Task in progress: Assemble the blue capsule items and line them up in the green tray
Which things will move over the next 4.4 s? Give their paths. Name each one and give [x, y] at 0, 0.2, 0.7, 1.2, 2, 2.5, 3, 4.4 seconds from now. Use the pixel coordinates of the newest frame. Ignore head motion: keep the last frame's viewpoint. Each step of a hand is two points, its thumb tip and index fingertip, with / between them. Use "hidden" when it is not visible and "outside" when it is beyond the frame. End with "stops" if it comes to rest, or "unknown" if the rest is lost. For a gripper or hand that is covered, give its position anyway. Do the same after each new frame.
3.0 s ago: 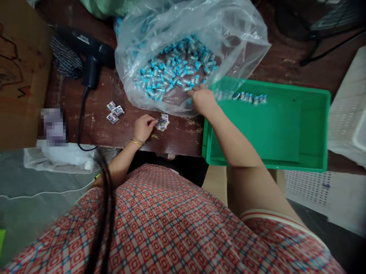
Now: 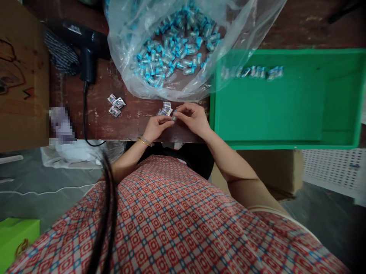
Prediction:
clear vial with blue cap: [174, 117] [175, 118] [174, 121] [175, 123] [180, 122] [277, 87] [287, 70] [287, 70]
small printed label sleeve: [173, 120] [174, 122] [172, 124] [173, 126] [178, 126] hidden hidden hidden
left hand: [176, 122]/[175, 122] [176, 120]/[174, 121] [177, 117]/[176, 123] [176, 119]/[176, 123] [182, 120]/[181, 121] [185, 113]/[182, 114] [158, 108]/[157, 110] [165, 107]/[160, 111]
right hand: [172, 114]/[176, 116] [173, 111]/[178, 115] [173, 114]/[178, 117] [170, 128]/[172, 123] [172, 133]/[180, 110] [275, 78]/[272, 79] unknown

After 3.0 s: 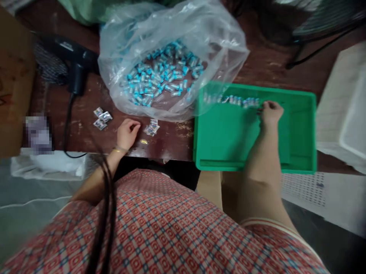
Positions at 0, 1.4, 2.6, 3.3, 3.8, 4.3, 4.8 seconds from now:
clear vial with blue cap: hidden [153, 125] [150, 138] [155, 143] [166, 139] [207, 125] [245, 112]
small printed label sleeve: hidden [147, 127] [156, 136] [159, 143] [167, 140] hidden hidden
left hand: [143, 126]/[142, 127] [150, 125]/[146, 128] [158, 139]/[152, 139] [160, 140]/[161, 142] [164, 135]/[165, 134] [135, 129]/[136, 129] [143, 128]/[143, 128]

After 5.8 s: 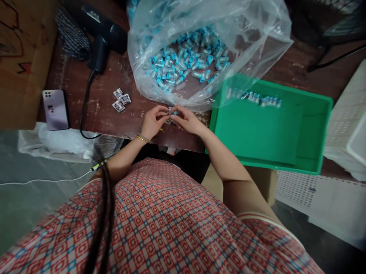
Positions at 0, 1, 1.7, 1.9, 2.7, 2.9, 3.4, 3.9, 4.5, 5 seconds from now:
clear vial with blue cap: [174, 113] [188, 109] [183, 120] [185, 120] [193, 120] [193, 119] [191, 124] [188, 128] [199, 126] [291, 114]
small printed label sleeve: [169, 115] [174, 121] [177, 123] [180, 124] [181, 125] [182, 126] [183, 128] [184, 132] [192, 130] hidden
left hand: [171, 116]/[168, 111] [177, 124]/[169, 123] [180, 129]/[176, 128] [182, 128]/[180, 128] [183, 129]/[177, 127] [184, 130]/[178, 127] [186, 133]/[180, 129] [189, 128]/[187, 128] [195, 125]/[193, 120] [175, 118]/[170, 117]
right hand: [170, 114]/[171, 115] [189, 109]/[191, 110] [182, 121]/[185, 120] unknown

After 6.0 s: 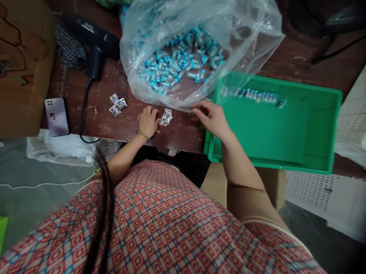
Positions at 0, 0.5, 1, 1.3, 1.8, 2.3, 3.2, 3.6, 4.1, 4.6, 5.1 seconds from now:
clear vial with blue cap: hidden hidden hidden hidden [183, 88] [172, 126] [180, 125] [182, 125] [179, 125] [185, 124] [183, 130]
small printed label sleeve: hidden [154, 125] [154, 130] [154, 133] [157, 122] [169, 129] [172, 130] [177, 127] [176, 126] [176, 128] [177, 133]
left hand: [157, 118]/[158, 115] [150, 127]/[149, 130] [152, 146]/[152, 152] [154, 132]/[152, 137] [158, 123]/[154, 124] [170, 132]/[165, 132] [173, 134]/[169, 133] [176, 130]/[173, 128] [177, 129]/[172, 129] [177, 130]/[172, 131] [179, 135]/[175, 135]
right hand: [193, 111]/[190, 110] [155, 140]/[152, 126] [153, 152]/[149, 152] [174, 106]/[174, 96] [184, 88]/[184, 86] [169, 126]/[171, 121] [181, 125]/[185, 124] [186, 122]/[186, 119] [179, 125]/[180, 125] [186, 124]/[187, 119] [184, 129]/[190, 128]

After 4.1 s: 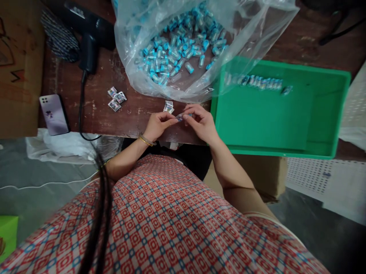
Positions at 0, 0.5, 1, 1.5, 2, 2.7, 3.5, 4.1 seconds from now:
clear vial with blue cap: [183, 116] [190, 114] [187, 121] [196, 117] [189, 120] [184, 126] stops
small printed label sleeve: [179, 118] [180, 119] [181, 125] [182, 125] [184, 125] [181, 130] stops
left hand: [180, 120]/[175, 121] [181, 121]/[175, 123] [184, 127]/[178, 128] [184, 127]/[177, 127] [184, 127]/[178, 128] [184, 125]/[185, 127] [186, 123]/[188, 122] [185, 119]/[187, 123]
right hand: [183, 116]/[183, 117] [191, 114]/[192, 109] [188, 120]/[194, 118] [201, 115]/[203, 115] [192, 119]/[197, 119] [179, 130]/[182, 126] [178, 131]/[183, 123] [182, 127]/[183, 123]

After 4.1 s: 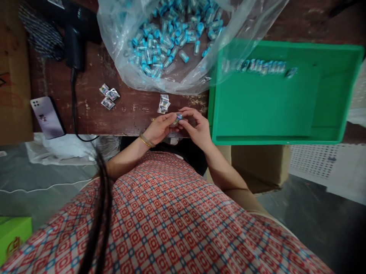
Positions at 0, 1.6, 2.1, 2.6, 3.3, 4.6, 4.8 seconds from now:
clear vial with blue cap: [178, 119] [183, 113] [241, 88] [292, 65] [295, 65] stops
clear vial with blue cap: [184, 56] [184, 56] [184, 56] [184, 56] [184, 56] [172, 119] [175, 116]
small printed label sleeve: hidden hidden hidden hidden [157, 104] [171, 123] [174, 121]
left hand: [180, 113]/[183, 117] [187, 115]/[184, 116] [171, 111]/[169, 114] [157, 105]/[156, 105] [157, 105]/[154, 108] [173, 120]/[175, 120] [175, 116]/[176, 112]

